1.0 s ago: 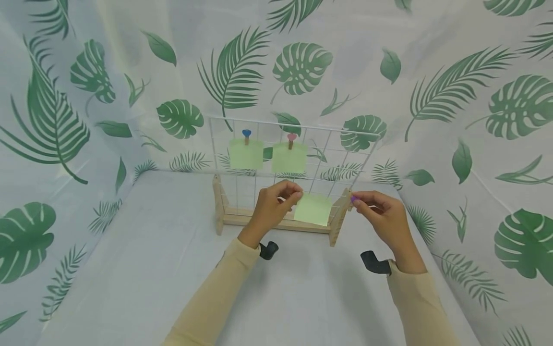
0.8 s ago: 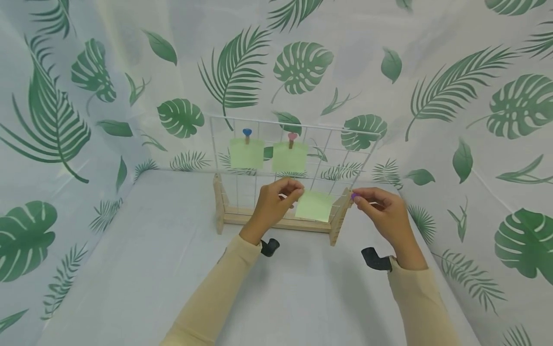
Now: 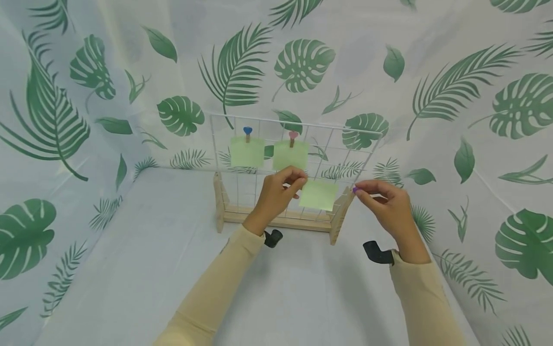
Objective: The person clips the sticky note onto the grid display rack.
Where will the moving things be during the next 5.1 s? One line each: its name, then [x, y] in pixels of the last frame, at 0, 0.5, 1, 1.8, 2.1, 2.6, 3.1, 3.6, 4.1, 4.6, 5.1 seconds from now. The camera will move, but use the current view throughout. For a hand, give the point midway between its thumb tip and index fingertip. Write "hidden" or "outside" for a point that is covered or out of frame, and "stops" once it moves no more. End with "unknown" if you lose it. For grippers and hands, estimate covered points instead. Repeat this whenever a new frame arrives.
light green sticky note: [318, 195] [324, 188] [326, 183] [329, 177] [329, 173] [333, 169] [335, 166] [336, 163] stops
small wooden clothespin with purple heart: [353, 192] [354, 187] [354, 181] [354, 171] [353, 169] [353, 163] [353, 157] [351, 150] [348, 144] [342, 144] [339, 145]
left hand: [315, 179] [320, 173] [322, 167] [326, 160] [327, 158] [331, 154] [332, 151] stops
right hand: [364, 190] [364, 185] [365, 178] [366, 169] [365, 166] [365, 159] [366, 154] [364, 146] [362, 140] [355, 139] [350, 140]

